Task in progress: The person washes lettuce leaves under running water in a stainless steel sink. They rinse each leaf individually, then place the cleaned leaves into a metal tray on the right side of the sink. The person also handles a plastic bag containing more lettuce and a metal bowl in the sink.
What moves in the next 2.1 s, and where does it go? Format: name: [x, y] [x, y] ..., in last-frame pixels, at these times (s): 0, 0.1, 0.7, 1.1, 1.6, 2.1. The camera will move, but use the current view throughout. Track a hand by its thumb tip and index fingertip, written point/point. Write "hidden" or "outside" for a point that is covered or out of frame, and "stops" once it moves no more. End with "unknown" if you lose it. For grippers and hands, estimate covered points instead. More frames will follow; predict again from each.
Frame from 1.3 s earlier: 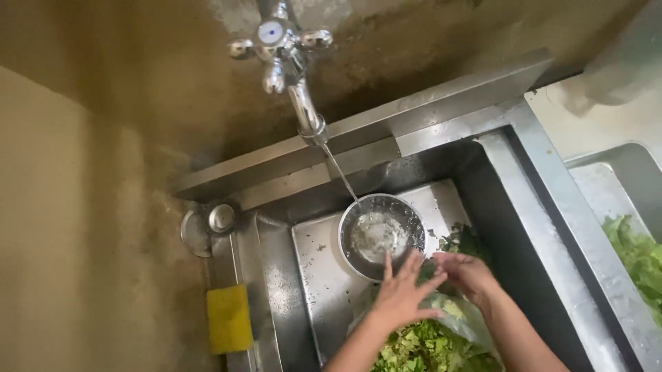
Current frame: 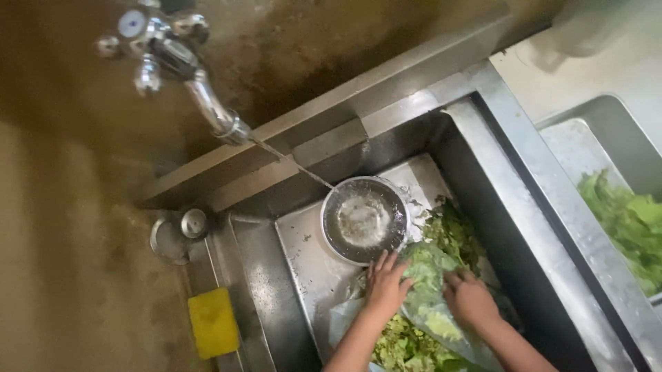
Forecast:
clear plastic bag of lettuce: [419, 315] [410, 325] [410, 334] [415, 333] [412, 327] [410, 314]
pile of dark lettuce scraps: [451, 231] [451, 231] [446, 228] [463, 241] [441, 235] [450, 237]
left hand: [413, 279]/[411, 259] [409, 292]/[409, 274] [401, 313]/[405, 295] [404, 314]/[408, 295] [411, 302]/[415, 282] [366, 256]/[355, 237]
right hand: [444, 287]/[445, 273] [441, 302]/[440, 286] [470, 257]/[431, 225] [461, 259]/[457, 252] [417, 250]/[408, 224] [454, 255]/[447, 237]

